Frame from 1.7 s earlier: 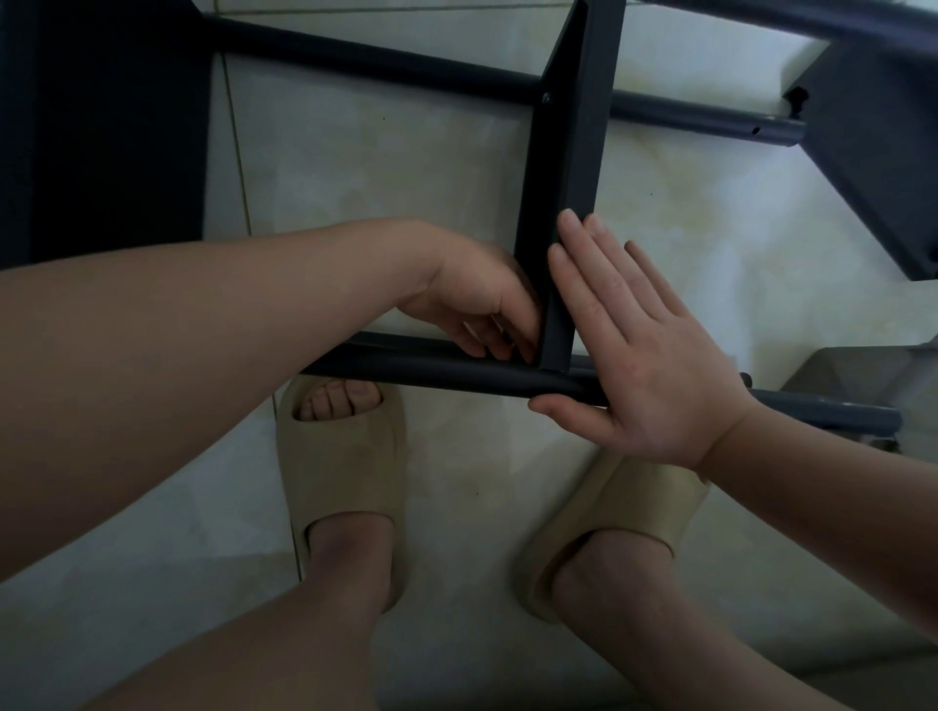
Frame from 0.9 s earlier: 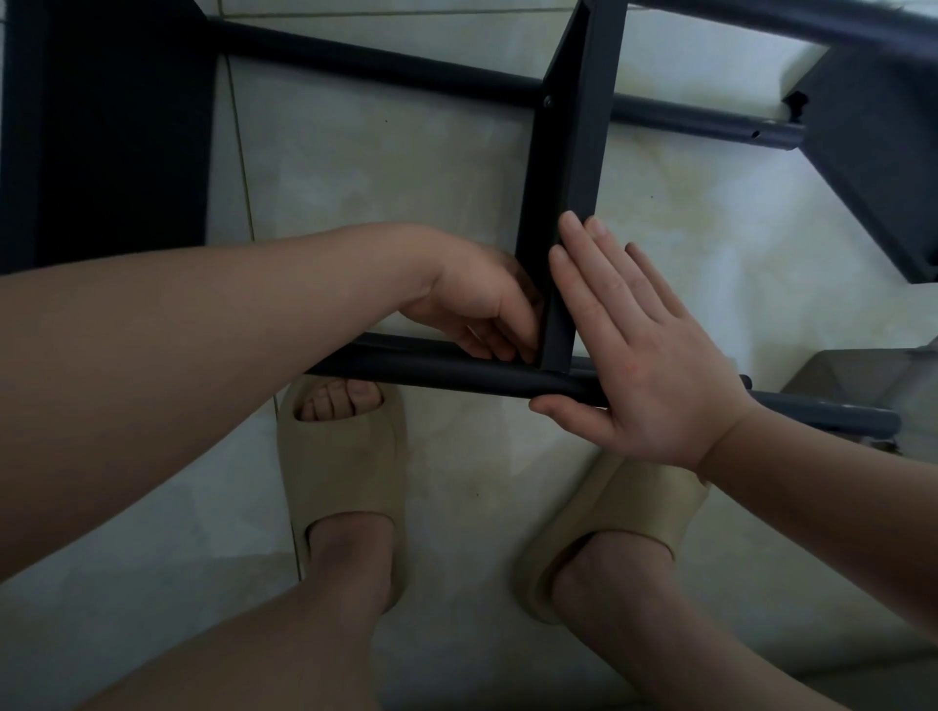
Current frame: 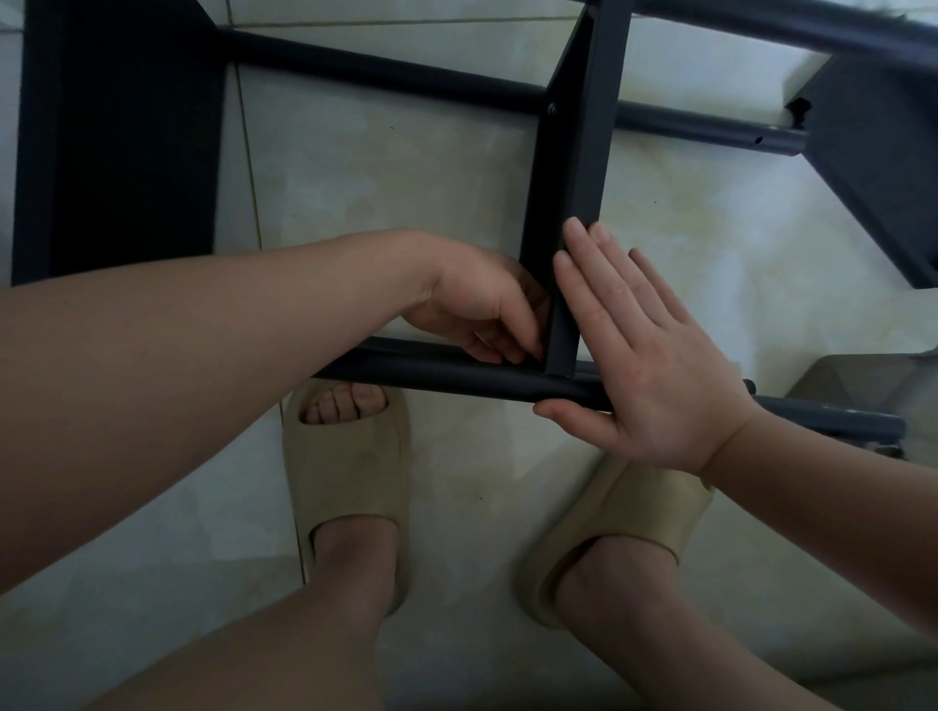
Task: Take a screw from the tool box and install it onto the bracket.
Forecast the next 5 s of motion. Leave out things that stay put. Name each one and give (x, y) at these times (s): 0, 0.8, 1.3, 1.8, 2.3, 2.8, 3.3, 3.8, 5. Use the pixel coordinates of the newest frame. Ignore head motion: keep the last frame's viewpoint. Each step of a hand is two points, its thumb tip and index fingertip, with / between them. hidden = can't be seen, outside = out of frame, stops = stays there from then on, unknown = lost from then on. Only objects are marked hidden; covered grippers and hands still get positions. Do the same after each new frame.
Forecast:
left hand: (534, 357)/(554, 353) (536, 354)/(557, 351) (536, 359)/(553, 357) (540, 357)/(542, 369) (535, 358)/(551, 354) (537, 359)/(544, 361) (535, 359)/(551, 353) (538, 365)/(541, 363) (535, 361)/(543, 358)

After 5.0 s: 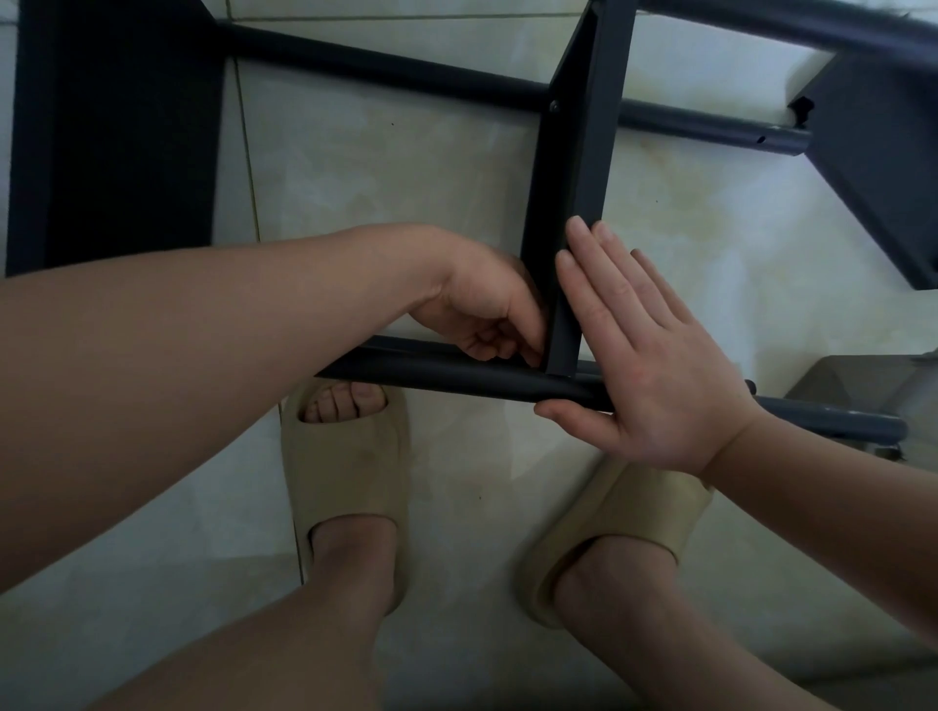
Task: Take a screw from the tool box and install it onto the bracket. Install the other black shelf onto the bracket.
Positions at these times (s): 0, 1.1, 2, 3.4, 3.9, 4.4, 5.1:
black tubular rack frame: (572, 196) (549, 226) outside outside outside stops
black shelf tray: (884, 164) (884, 164) (884, 164) (884, 164) (884, 164) (884, 164) (927, 164)
left hand: (535, 361)/(544, 358) (719, 94)/outside unknown
right hand: (535, 384)/(572, 249) (640, 418)/(626, 353) outside unknown

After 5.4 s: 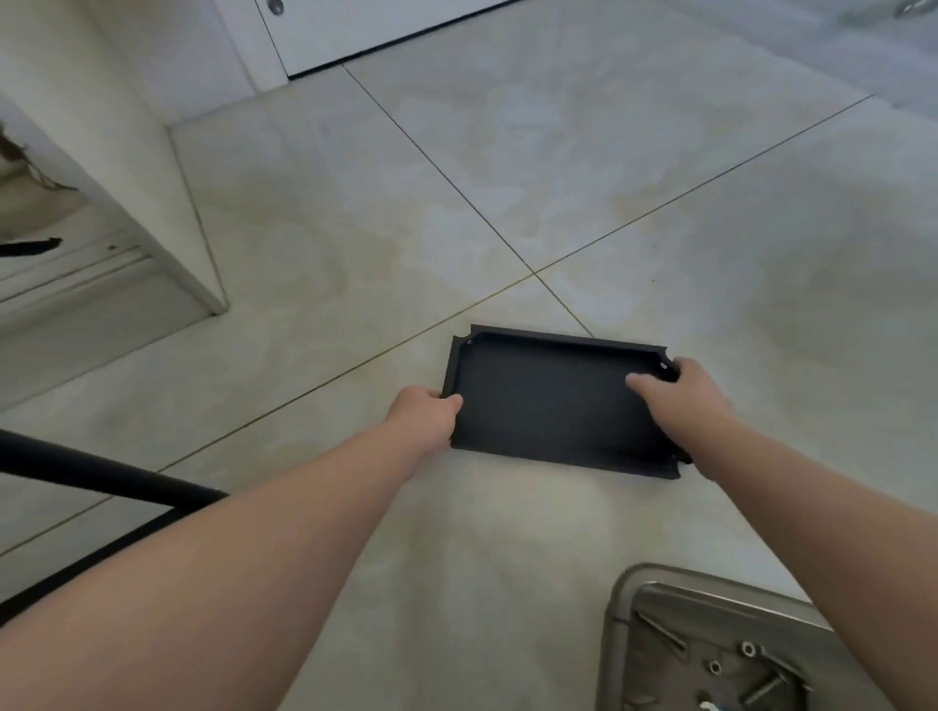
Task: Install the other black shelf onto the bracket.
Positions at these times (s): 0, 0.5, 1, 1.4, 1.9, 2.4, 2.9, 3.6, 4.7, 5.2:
black shelf tray: (563, 400) (598, 326) hidden hidden hidden hidden hidden hidden hidden hidden
left hand: (451, 398)/(454, 410) (382, 349)/(397, 327) unknown
right hand: (633, 374)/(667, 364) (826, 258)/(799, 281) unknown

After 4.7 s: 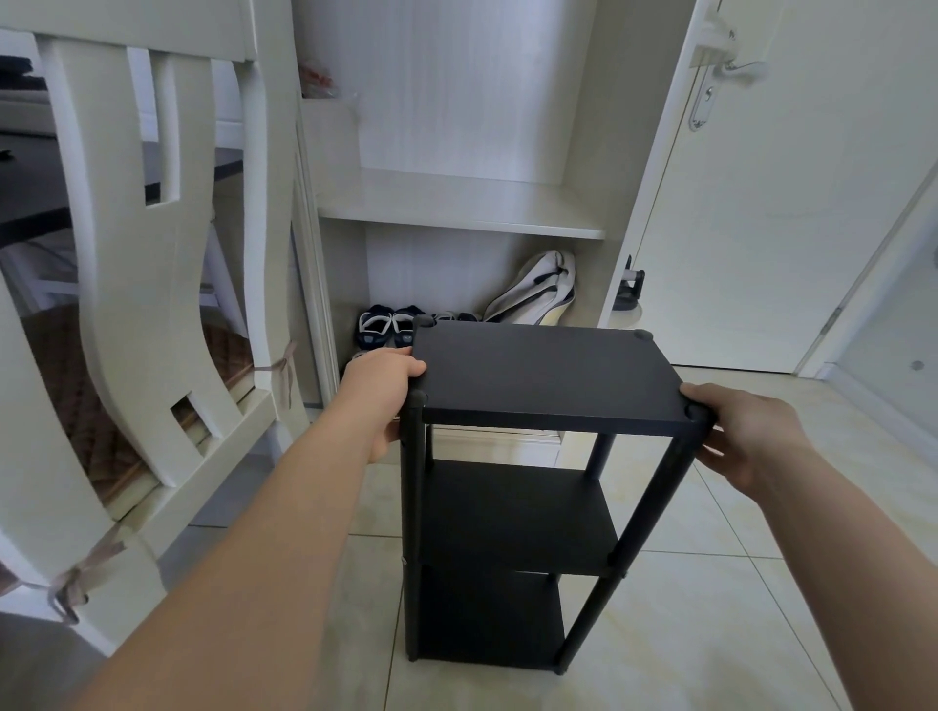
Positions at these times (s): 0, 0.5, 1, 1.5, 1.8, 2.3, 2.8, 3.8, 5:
black tubular rack frame: (510, 515) (510, 515) (510, 515) (510, 515) (510, 515) (510, 515) (510, 515) (493, 528) (586, 537)
black shelf tray: (545, 374) (545, 376) (545, 381) (547, 386) (545, 386) (540, 396) (541, 401) (570, 400) (822, 579)
left hand: (416, 367)/(422, 345) (424, 360)/(423, 351) (426, 375)/(418, 360) (428, 377)/(424, 380) (423, 379)/(423, 370) (420, 388)/(424, 377) (418, 394)/(423, 383) (426, 516)/(423, 483) (761, 599)/(747, 574)
right hand: (675, 390)/(690, 396) (675, 379)/(679, 399) (674, 390)/(681, 409) (676, 395)/(683, 412) (675, 400)/(678, 413) (669, 412)/(670, 421) (667, 418)/(672, 427) (416, 424)/(406, 379) outside/(934, 599)

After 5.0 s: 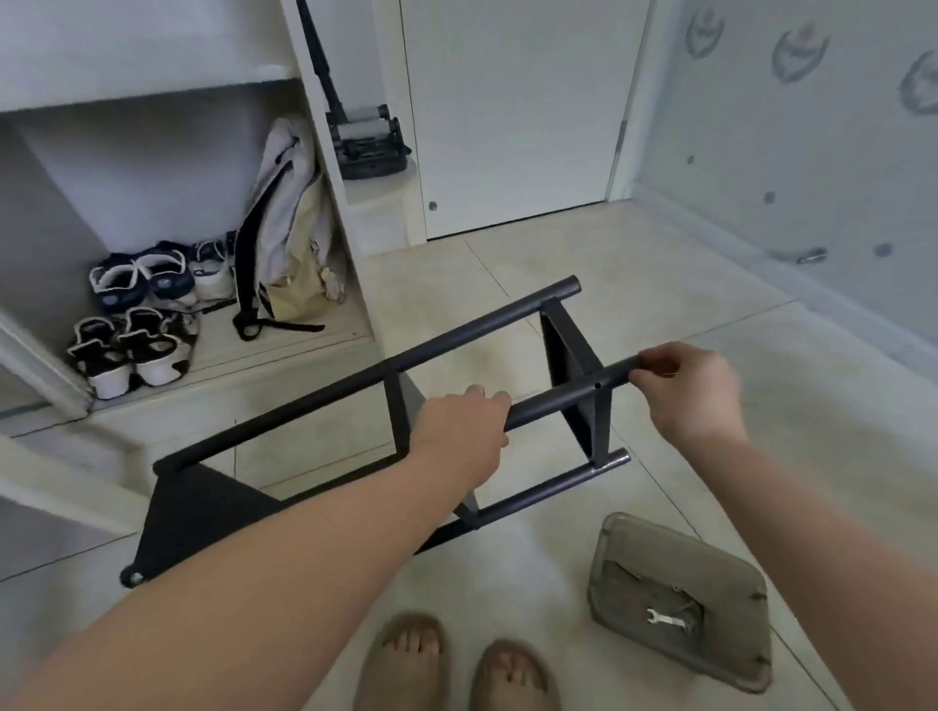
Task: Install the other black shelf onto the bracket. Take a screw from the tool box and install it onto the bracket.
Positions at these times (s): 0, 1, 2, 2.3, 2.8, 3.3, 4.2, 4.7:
black tubular rack frame: (403, 425) (316, 471) (299, 488) (299, 488) (299, 488) (299, 488) (312, 440) (276, 446)
black shelf tray: (576, 381) (447, 437) (454, 430) (454, 430) (454, 430) (454, 430) (454, 438) (455, 413)
long silver screw: hidden (585, 565) (627, 570) (628, 578) (632, 592) (608, 536) (460, 447) (470, 448)
left hand: (502, 425)/(490, 406) (405, 473)/(404, 442) (597, 586)/(595, 575) (600, 585)/(597, 577) (593, 589)/(593, 599) (546, 554)/(546, 556) (448, 411)/(432, 435) (466, 416)/(460, 439)
right hand: (638, 373)/(633, 363) (514, 471)/(525, 429) (640, 589)/(639, 580) (648, 580)/(648, 582) (639, 610)/(646, 600) (626, 546)/(621, 545) (486, 447)/(478, 447) (488, 460)/(483, 456)

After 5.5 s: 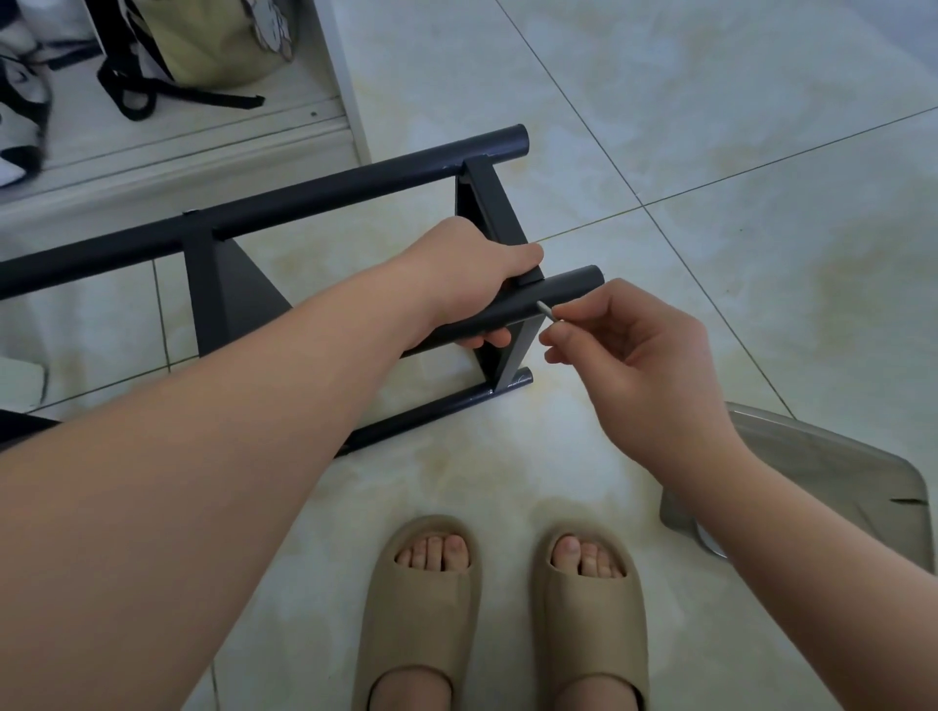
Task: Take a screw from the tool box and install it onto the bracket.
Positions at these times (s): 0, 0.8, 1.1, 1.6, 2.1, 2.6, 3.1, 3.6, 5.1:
black tubular rack frame: (227, 293) (235, 294) (253, 312) (279, 352) (279, 352) (279, 352) (279, 352) (279, 352) (287, 500)
black shelf tray: (501, 246) (498, 238) (508, 298) (497, 267) (497, 267) (497, 267) (497, 267) (497, 267) (557, 688)
small metal nut: hidden hidden hidden hidden (784, 481) (749, 483) (787, 457) (709, 294) hidden
left hand: (538, 251)/(524, 294) (540, 248)/(521, 282) (524, 226)/(491, 233) (738, 447)/(723, 407) (725, 488)/(709, 439) (709, 481)/(713, 471) (658, 440)/(662, 453) (605, 283)/(703, 357) outside
right hand: (561, 332)/(562, 333) (541, 307)/(567, 310) (549, 324)/(580, 318) (809, 460)/(826, 390) (799, 514)/(786, 475) (756, 488)/(748, 485) (789, 467)/(787, 460) (759, 305)/(705, 298) outside

